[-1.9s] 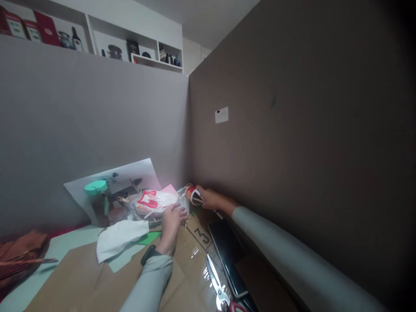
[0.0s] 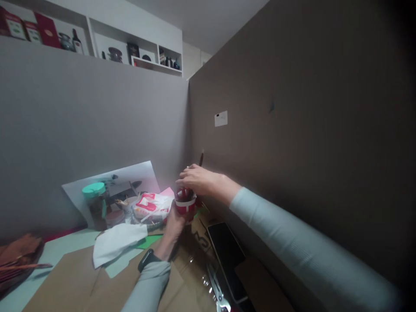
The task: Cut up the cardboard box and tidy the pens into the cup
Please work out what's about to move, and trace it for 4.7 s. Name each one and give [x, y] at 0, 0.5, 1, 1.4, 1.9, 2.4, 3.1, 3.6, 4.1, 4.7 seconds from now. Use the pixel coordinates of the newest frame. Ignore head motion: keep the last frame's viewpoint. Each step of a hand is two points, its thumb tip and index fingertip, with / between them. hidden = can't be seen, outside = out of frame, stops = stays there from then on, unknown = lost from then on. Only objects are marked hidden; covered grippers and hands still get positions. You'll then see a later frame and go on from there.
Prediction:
red paper cup of pens: [187, 206] [184, 205] [186, 206] [189, 207] [197, 199] [195, 197] [193, 197] [195, 198] stops
right hand: [187, 188]/[182, 190] [207, 188]/[200, 182] [189, 208]/[191, 189] [184, 213]/[184, 198] [188, 201]/[188, 195] [191, 191]/[193, 188] [189, 193]/[192, 189] [193, 196]/[196, 194] [195, 200]/[198, 196] unknown

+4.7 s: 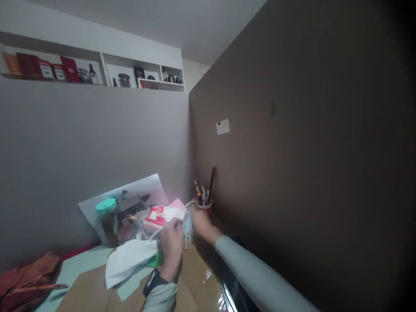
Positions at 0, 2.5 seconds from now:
left hand: [176, 228]/[181, 223] [180, 242]/[183, 254]

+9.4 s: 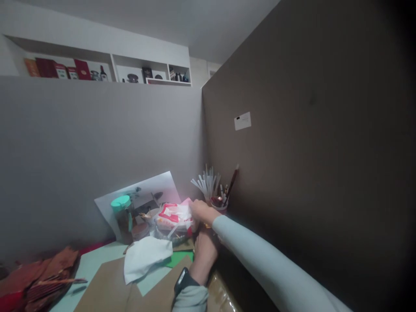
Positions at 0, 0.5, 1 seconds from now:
right hand: [189, 216]/[191, 210] [187, 182]/[188, 179] [202, 181]/[203, 177]

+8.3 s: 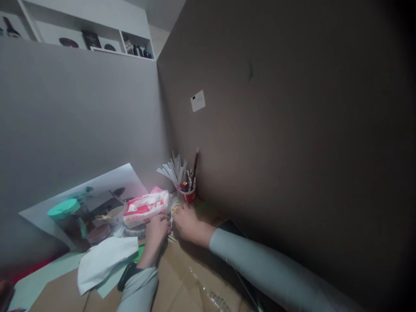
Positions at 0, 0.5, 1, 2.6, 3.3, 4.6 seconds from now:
red and white wipes pack: [147, 207] [147, 207] [149, 206] [155, 202] [158, 201] [149, 242]
right hand: [175, 226]/[177, 219] [182, 218]/[183, 211] [176, 219]/[179, 213] [171, 201]/[171, 195] [175, 206]/[175, 200] outside

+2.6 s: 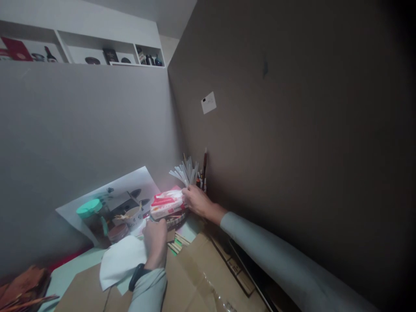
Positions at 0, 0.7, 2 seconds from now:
red and white wipes pack: [168, 203] [171, 202] [165, 243]
right hand: [183, 202]/[183, 197] [187, 208]/[187, 202] outside

